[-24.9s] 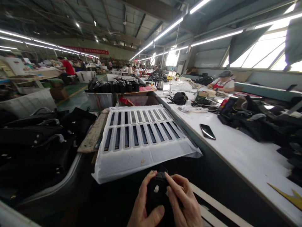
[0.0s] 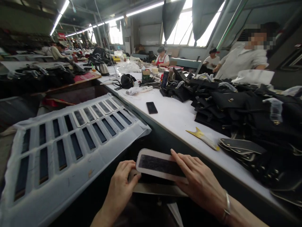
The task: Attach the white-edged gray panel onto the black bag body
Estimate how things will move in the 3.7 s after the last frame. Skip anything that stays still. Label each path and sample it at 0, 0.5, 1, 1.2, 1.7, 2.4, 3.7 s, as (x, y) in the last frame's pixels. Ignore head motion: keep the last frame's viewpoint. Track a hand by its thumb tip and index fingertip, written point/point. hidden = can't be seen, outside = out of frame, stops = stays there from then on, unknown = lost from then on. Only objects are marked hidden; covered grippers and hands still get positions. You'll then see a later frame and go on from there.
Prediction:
black bag body: (153, 192) (142, 205) (143, 201) (143, 199) (144, 201) (140, 203) (139, 202)
white-edged gray panel: (161, 166) (153, 178) (154, 182) (155, 180) (158, 178) (160, 176) (161, 178)
left hand: (139, 172)/(138, 170) (122, 173)/(129, 170) (126, 171)/(137, 170) (127, 170)/(136, 168) (125, 172)/(134, 167) (127, 173)/(134, 169) (127, 172)/(136, 166)
right hand: (182, 176)/(171, 150) (179, 184)/(159, 168) (174, 191)/(155, 174) (164, 186)/(154, 173) (167, 180)/(153, 171) (145, 190)/(136, 177) (138, 186)/(129, 177)

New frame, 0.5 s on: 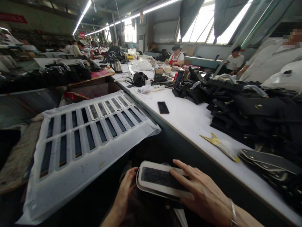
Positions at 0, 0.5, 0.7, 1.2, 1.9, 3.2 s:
white-edged gray panel: (164, 180) (165, 184) (166, 183) (169, 181) (171, 180) (173, 182)
left hand: (132, 170)/(138, 168) (137, 168)/(147, 169) (137, 167)/(146, 167) (135, 169)/(143, 166) (137, 170)/(143, 167) (137, 170)/(145, 165)
right hand: (193, 192)/(171, 171) (187, 198)/(166, 177) (175, 191)/(165, 175) (178, 185)/(164, 173) (155, 191)/(146, 176) (148, 186)/(139, 175)

